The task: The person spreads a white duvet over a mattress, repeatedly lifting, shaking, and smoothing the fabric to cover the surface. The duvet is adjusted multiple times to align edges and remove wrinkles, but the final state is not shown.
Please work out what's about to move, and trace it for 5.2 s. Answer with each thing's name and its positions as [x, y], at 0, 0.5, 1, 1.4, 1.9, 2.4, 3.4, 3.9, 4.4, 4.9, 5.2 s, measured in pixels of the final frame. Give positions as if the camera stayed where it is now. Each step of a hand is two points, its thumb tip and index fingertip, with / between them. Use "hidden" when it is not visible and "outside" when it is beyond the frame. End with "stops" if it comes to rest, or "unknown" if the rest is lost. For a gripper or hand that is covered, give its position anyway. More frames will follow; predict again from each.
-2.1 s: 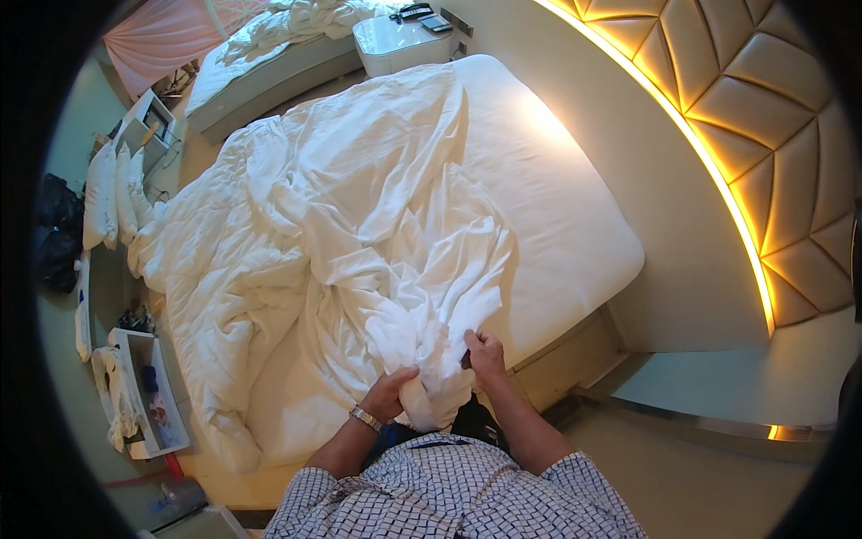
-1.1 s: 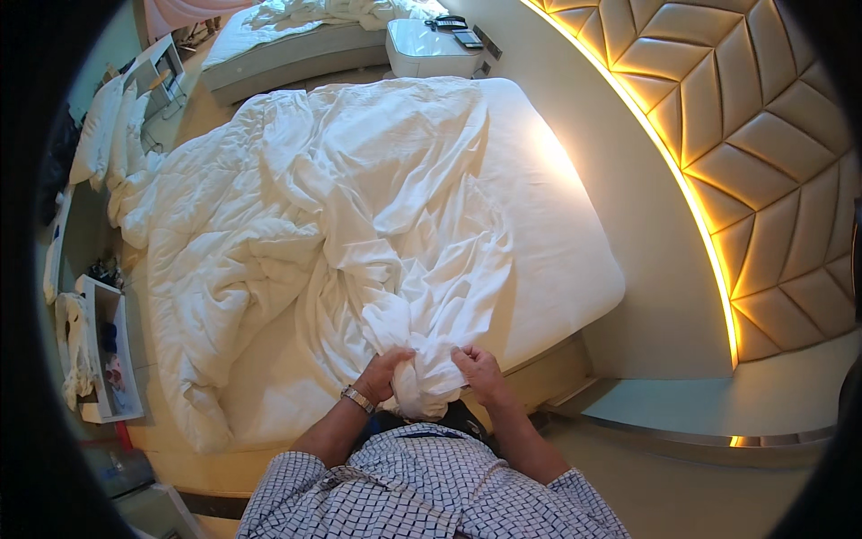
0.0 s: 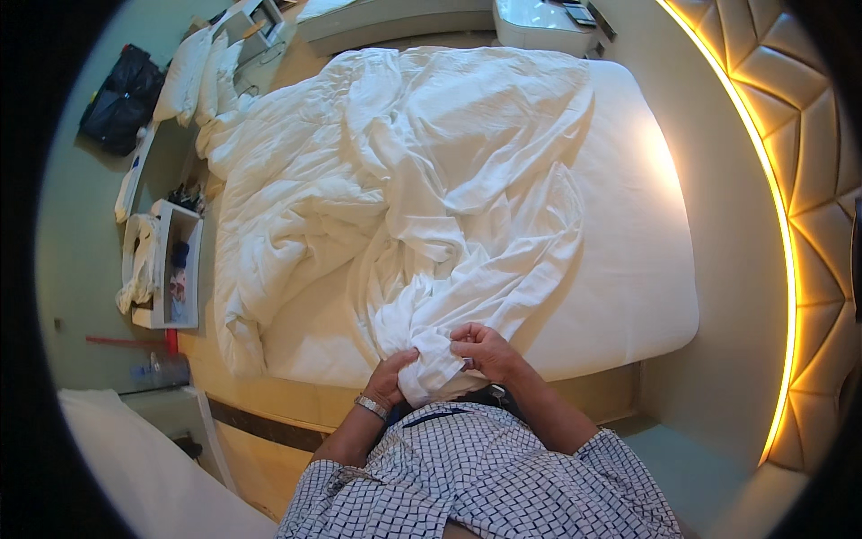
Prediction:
white duvet cover: [458, 202] [454, 194] [453, 191] [452, 191] [453, 192] [454, 193] [457, 183] [444, 173] [420, 162] stops
left hand: [416, 351]/[433, 345] [404, 349]/[423, 342] [405, 347]/[424, 344] [406, 344]/[424, 340] [411, 352]/[427, 347] [419, 356]/[426, 343] [418, 348]/[415, 337] [408, 353]/[379, 343] [418, 358]/[386, 343] [390, 362]/[360, 350] [384, 361]/[367, 350]
right hand: [453, 345]/[452, 338] [446, 329]/[443, 327] [435, 353]/[434, 354] [438, 341]/[432, 340] [422, 334]/[426, 342] [427, 344]/[435, 347] [422, 350]/[423, 347] [408, 360]/[400, 361] [399, 370]/[383, 356] [392, 352]/[377, 343] [394, 354]/[378, 349]

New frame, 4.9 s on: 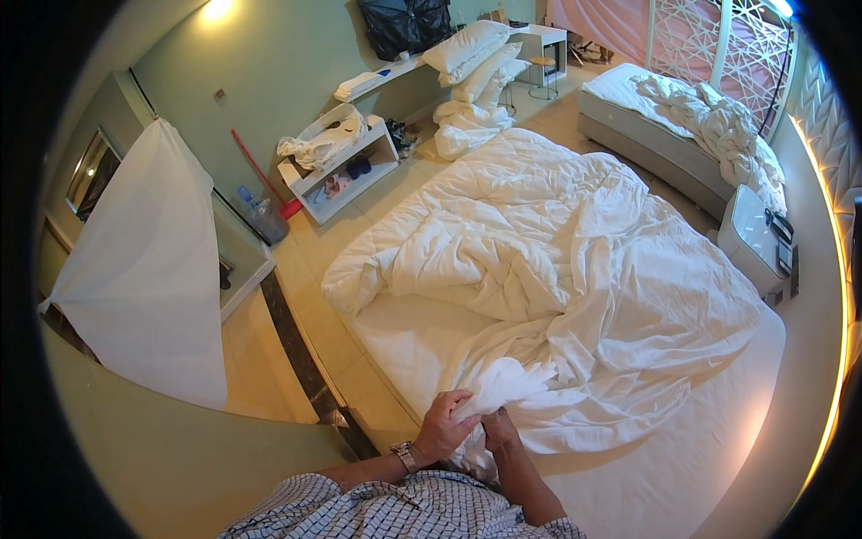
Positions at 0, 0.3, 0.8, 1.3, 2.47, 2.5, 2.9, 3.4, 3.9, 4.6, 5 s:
white duvet cover: [626, 307] [626, 308] [624, 319] [613, 312] [595, 283] [596, 288] [582, 289] [595, 309] [595, 320] [602, 319] [603, 317]
white quilted duvet: [478, 232] [478, 232] [478, 232] [478, 232] [503, 246] [505, 249] [479, 248] [478, 251] stops
left hand: [478, 421]/[467, 394] [473, 416]/[469, 398] [481, 439]/[483, 414] [469, 408]/[478, 390] [438, 223]/[433, 231] [440, 222]/[439, 229] [458, 295]/[470, 287] [457, 356]/[482, 355] [453, 383]/[471, 390] [450, 410]/[465, 412] [450, 416]/[469, 419]
right hand: [475, 412]/[469, 396] [478, 415]/[469, 402] [482, 413]/[466, 411] [480, 413]/[477, 396] [460, 364]/[467, 362] [461, 365]/[469, 364] [489, 360]/[501, 357] [506, 397]/[510, 384] [497, 417]/[517, 403] [490, 413]/[494, 401] [493, 416]/[497, 407]

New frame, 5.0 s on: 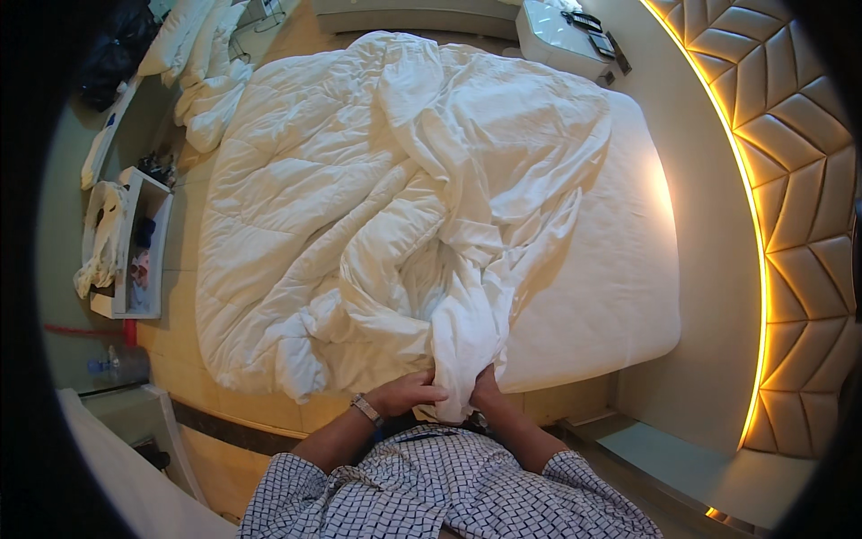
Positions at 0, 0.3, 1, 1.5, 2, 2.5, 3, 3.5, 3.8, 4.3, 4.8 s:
white duvet cover: [492, 189] [492, 190] [493, 195] [500, 198] [515, 247] [523, 245] [505, 197] [347, 199] [388, 231] [430, 289] [469, 288]
white quilted duvet: [312, 218] [320, 214] [327, 210] [331, 213] [324, 224] [284, 259] [269, 245] [191, 419] hidden hidden hidden
left hand: [450, 393]/[461, 376] [456, 372]/[459, 355] [428, 353]/[432, 339] [383, 336]/[373, 324] [407, 344]/[408, 334] [475, 297]/[461, 285] [530, 242]/[532, 243] [114, 229]/[108, 217] [236, 352]/[231, 347] [300, 411]/[307, 401] [443, 288]/[464, 265]
right hand: [468, 349]/[460, 338] [445, 365]/[448, 343] [458, 354]/[457, 344] [532, 350]/[537, 337] [546, 479]/[563, 468] outside [470, 528]/[486, 526] [524, 497]/[538, 483] [535, 507]/[553, 492] outside outside

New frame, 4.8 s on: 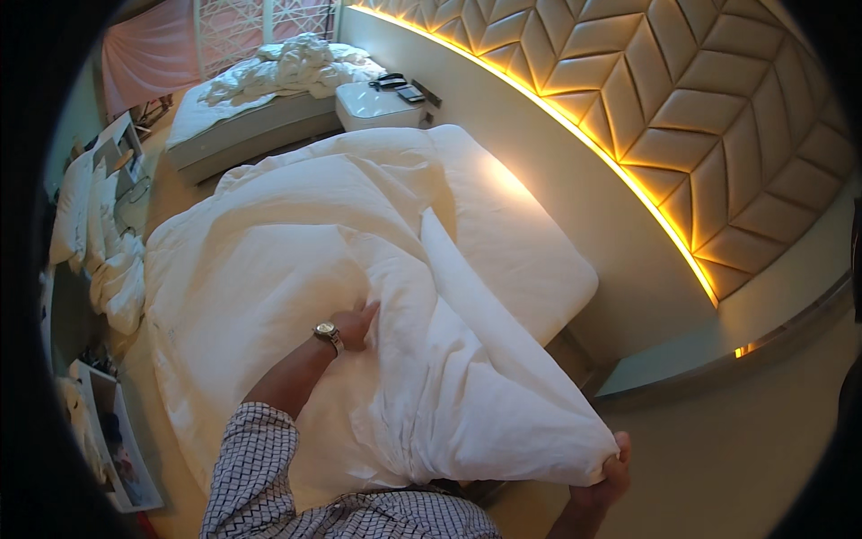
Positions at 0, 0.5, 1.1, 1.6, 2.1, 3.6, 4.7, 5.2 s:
white duvet cover: [370, 310] [369, 297] [339, 316] [383, 326] [368, 305] [347, 349] [319, 344] [312, 344]
left hand: [365, 337]/[371, 313] [226, 356]/[227, 359] [225, 468]/[223, 468] [402, 372]/[404, 359] [471, 433]/[478, 426] [347, 481]/[358, 476] [331, 524]/[329, 523] outside
right hand: [608, 461]/[617, 442] [596, 436]/[606, 415] [562, 416]/[567, 397] [633, 426]/[642, 414] [586, 307]/[592, 294] [555, 227]/[554, 213] [518, 212]/[517, 202] [519, 205]/[518, 196]

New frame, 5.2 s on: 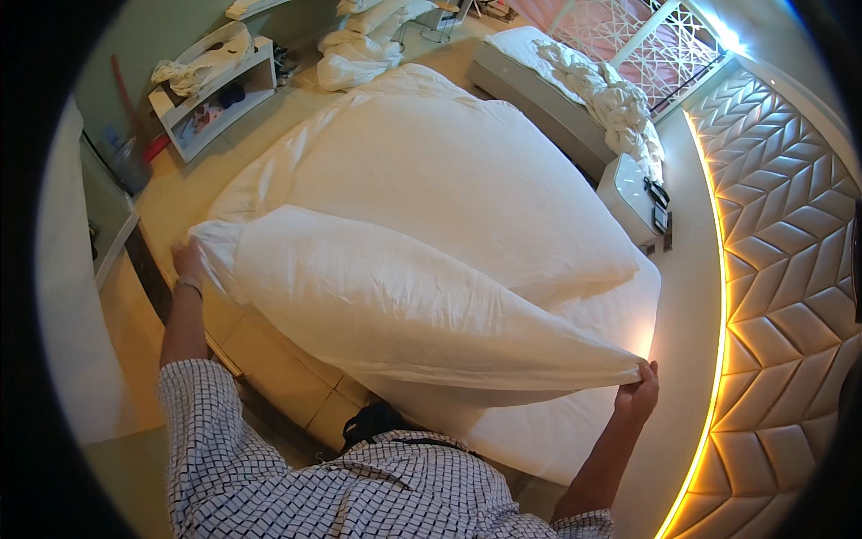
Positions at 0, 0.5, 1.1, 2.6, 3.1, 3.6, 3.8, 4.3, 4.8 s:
white duvet cover: [431, 243] [436, 242] [462, 247] [660, 405] [573, 330] [537, 315] [554, 324] [537, 306] [517, 296]
white quilted duvet: hidden hidden hidden [593, 449] [420, 282] [354, 253] [336, 247] [376, 168] [376, 168]
left hand: [193, 237]/[186, 241] [409, 380]/[412, 384] [359, 327]/[374, 327] [636, 453]/[635, 436] [559, 432]/[555, 439] [543, 443]/[528, 449] [466, 401]/[452, 392] [420, 375]/[408, 373] [319, 294]/[315, 295]
right hand: [644, 364]/[651, 358] [656, 355]/[662, 349] [647, 371]/[654, 365] [749, 463]/[754, 456] [670, 463]/[670, 461] [656, 469]/[657, 468] [648, 472]/[650, 472] [580, 453]/[589, 445] [538, 431]/[550, 423]

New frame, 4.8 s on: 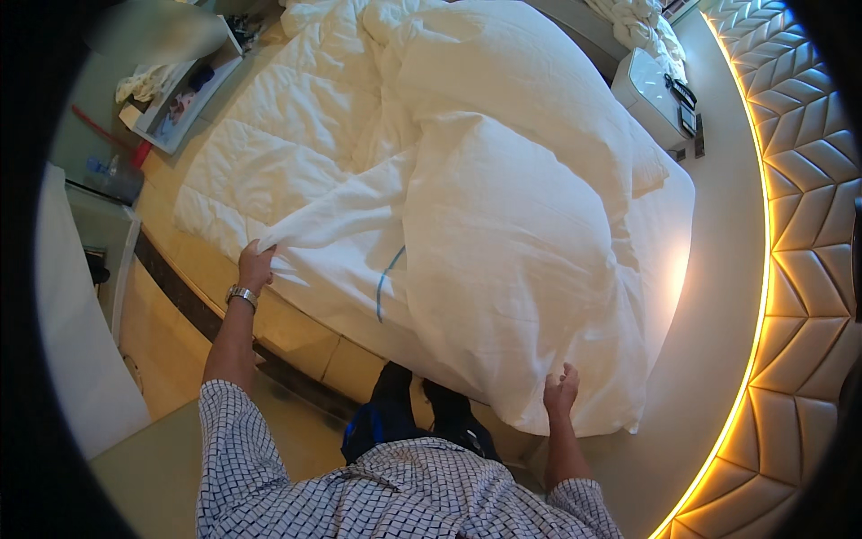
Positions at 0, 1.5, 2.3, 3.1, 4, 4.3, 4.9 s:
white duvet cover: [505, 209] [501, 227] [463, 213] [392, 106] [476, 156] [463, 155] [421, 128]
white quilted duvet: [276, 141] [276, 141] [276, 141] [276, 141] [293, 184] [282, 158] [272, 140]
left hand: [272, 246]/[271, 248] [227, 189]/[229, 188] [228, 201]/[228, 205] [236, 281]/[256, 281] [297, 281]/[307, 288] [284, 173]/[290, 172] [308, 159]/[322, 166]
right hand: [548, 375]/[562, 365] [399, 353]/[407, 359] [411, 306]/[424, 302] [271, 254]/[290, 259] [361, 334]/[371, 334] [347, 314]/[356, 317] [280, 263]/[287, 264]

